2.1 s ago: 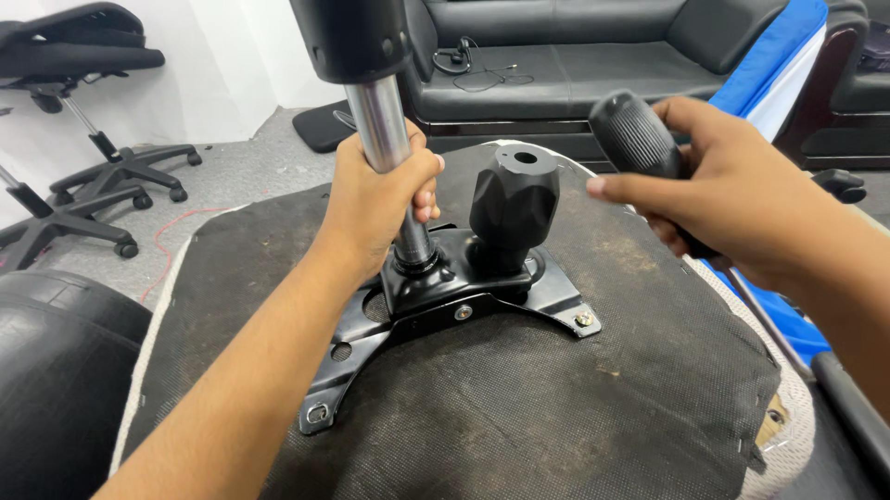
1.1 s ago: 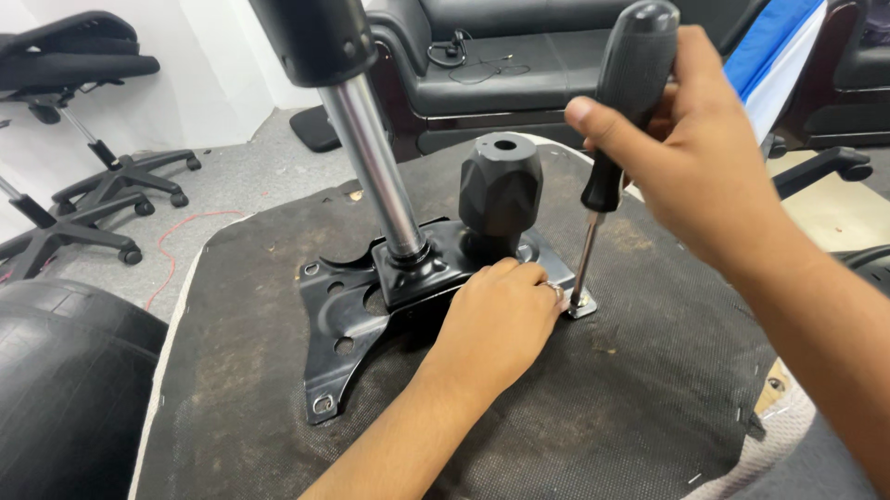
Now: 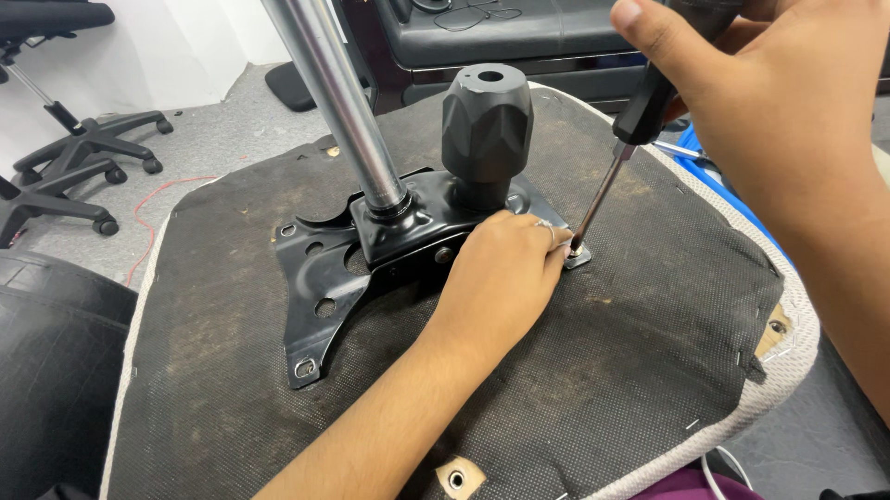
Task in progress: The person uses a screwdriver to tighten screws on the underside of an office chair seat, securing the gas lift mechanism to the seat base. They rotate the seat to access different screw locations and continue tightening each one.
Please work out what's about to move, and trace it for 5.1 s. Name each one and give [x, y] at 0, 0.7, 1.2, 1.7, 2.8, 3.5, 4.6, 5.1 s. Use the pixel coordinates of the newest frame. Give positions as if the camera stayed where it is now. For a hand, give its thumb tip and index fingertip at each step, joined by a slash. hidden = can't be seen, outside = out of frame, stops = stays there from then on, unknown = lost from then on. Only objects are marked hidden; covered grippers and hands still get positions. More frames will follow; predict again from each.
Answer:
black-handled screwdriver: [651, 97] [629, 110] [594, 111] [595, 106] [576, 113] [581, 109] [588, 113] [580, 114]
right hand: [643, 26]/[663, 31] [603, 58]/outside [561, 55]/outside [579, 56]/outside [533, 64]/outside [545, 45]/outside [544, 35]/outside [553, 28]/outside

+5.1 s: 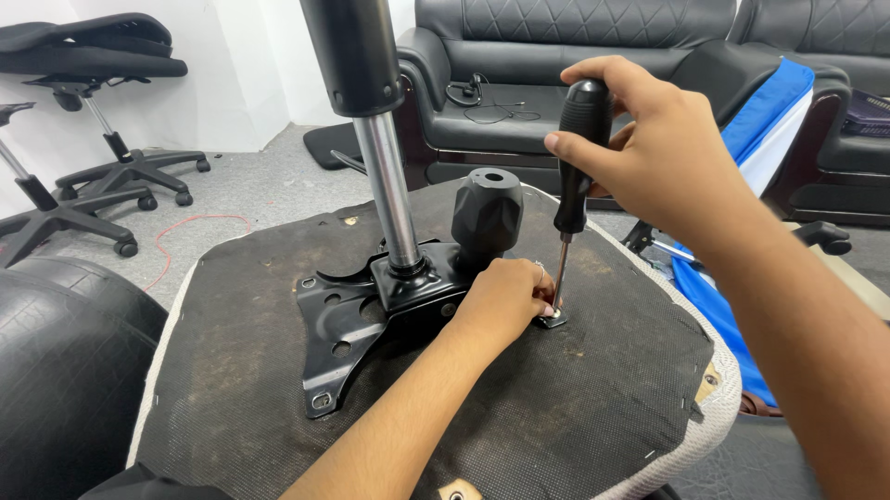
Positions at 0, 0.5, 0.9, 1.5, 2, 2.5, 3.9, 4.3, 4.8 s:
black-handled screwdriver: [572, 204] [580, 202] [564, 207] [560, 207] [564, 208] [560, 203] [574, 202] [590, 209] [598, 196]
right hand: [556, 143]/[571, 83] [560, 147]/[584, 90] [553, 158]/[557, 88] [543, 142]/[547, 92] [532, 144]/[557, 91] [526, 138]/[547, 86] [563, 128]/[583, 73] [572, 135]/[597, 84] [601, 115]/[637, 74]

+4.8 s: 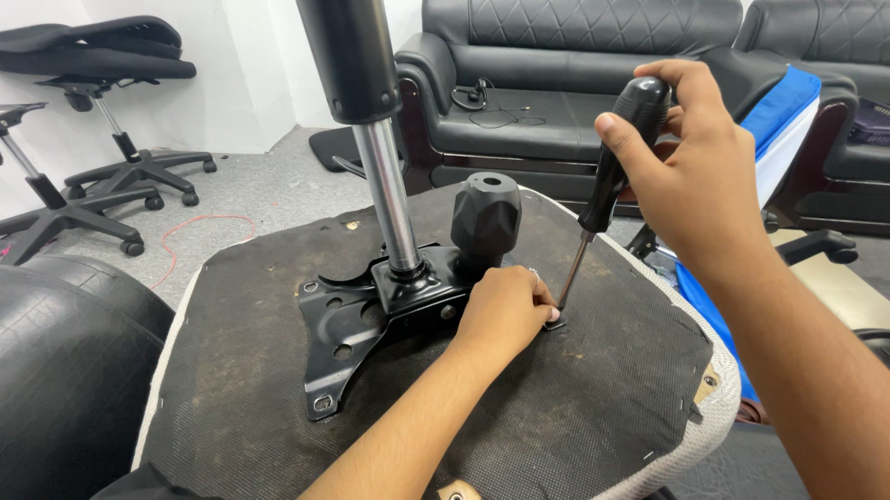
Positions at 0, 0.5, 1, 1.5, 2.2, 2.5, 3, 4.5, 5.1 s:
black-handled screwdriver: [601, 204] [607, 203] [597, 202] [588, 207] [579, 216] [573, 216] [574, 220] [570, 220] [567, 220]
left hand: [558, 313]/[552, 311] [545, 299]/[549, 303] [556, 310]/[551, 301] [553, 312]/[548, 304] [552, 314]/[548, 305] [553, 315]/[549, 303] [555, 317]/[550, 305] stops
right hand: [604, 124]/[640, 83] [612, 123]/[656, 86] [605, 127]/[640, 83] [593, 132]/[613, 81] [600, 143]/[584, 93] [547, 165]/[578, 108] [567, 166]/[573, 108] [544, 165]/[569, 101] [545, 149]/[565, 93]

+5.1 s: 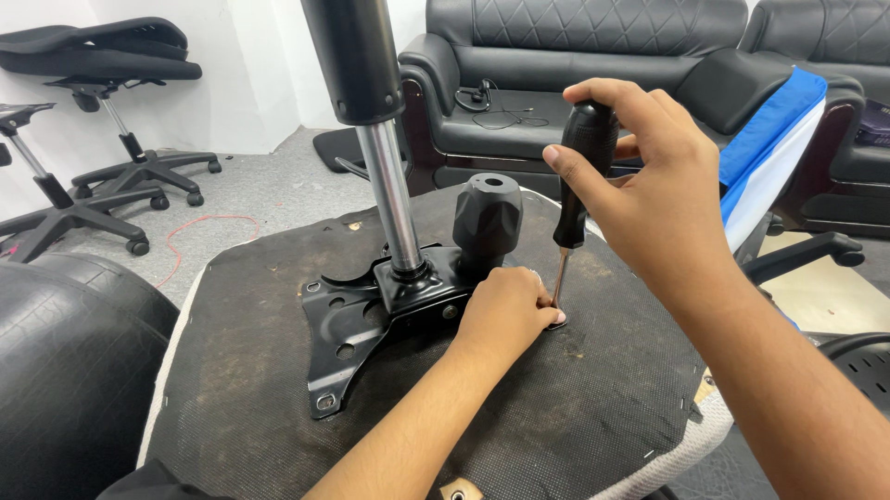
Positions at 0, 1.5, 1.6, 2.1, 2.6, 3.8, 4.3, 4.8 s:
right hand: [550, 150]/[570, 94] [562, 177]/[548, 125] [561, 168]/[551, 118] [575, 161]/[568, 85] [567, 165]/[560, 98] [563, 153]/[548, 107] [561, 148]/[549, 105] [572, 148]/[567, 105]

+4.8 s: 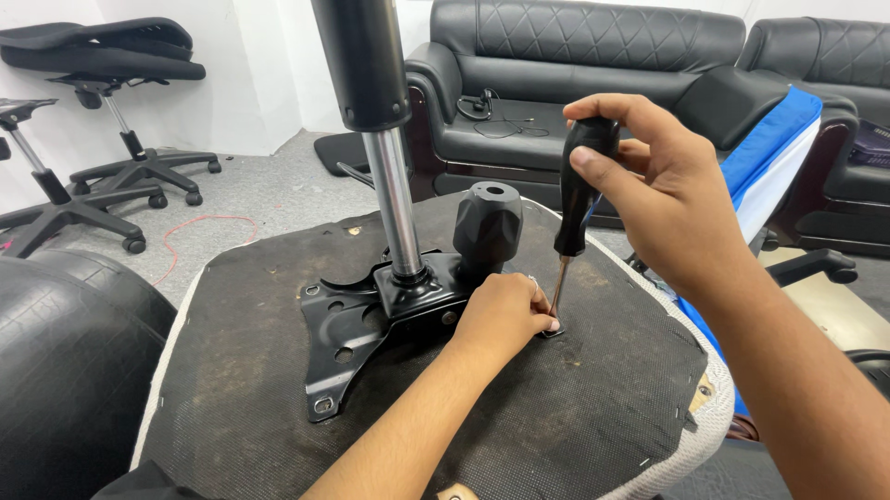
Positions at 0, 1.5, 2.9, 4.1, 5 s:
right hand: [574, 161]/[570, 119] [545, 183]/[563, 122] [568, 172]/[607, 102] [559, 190]/[565, 94] [551, 183]/[554, 103]

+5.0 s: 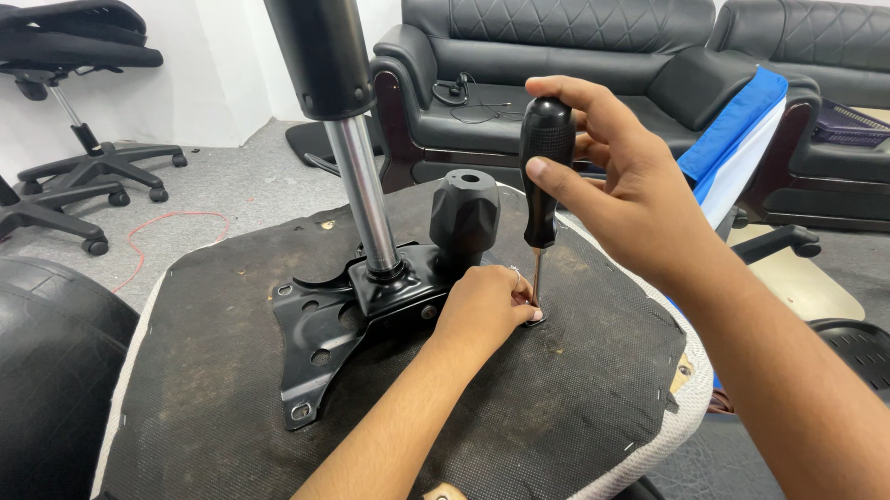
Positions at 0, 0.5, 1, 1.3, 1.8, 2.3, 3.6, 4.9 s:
right hand: [531, 174]/[531, 90] [536, 175]/[539, 99] [548, 163]/[566, 73] [527, 181]/[561, 100] [540, 166]/[554, 79] [547, 172]/[554, 98] [538, 162]/[550, 86] [537, 181]/[564, 77]

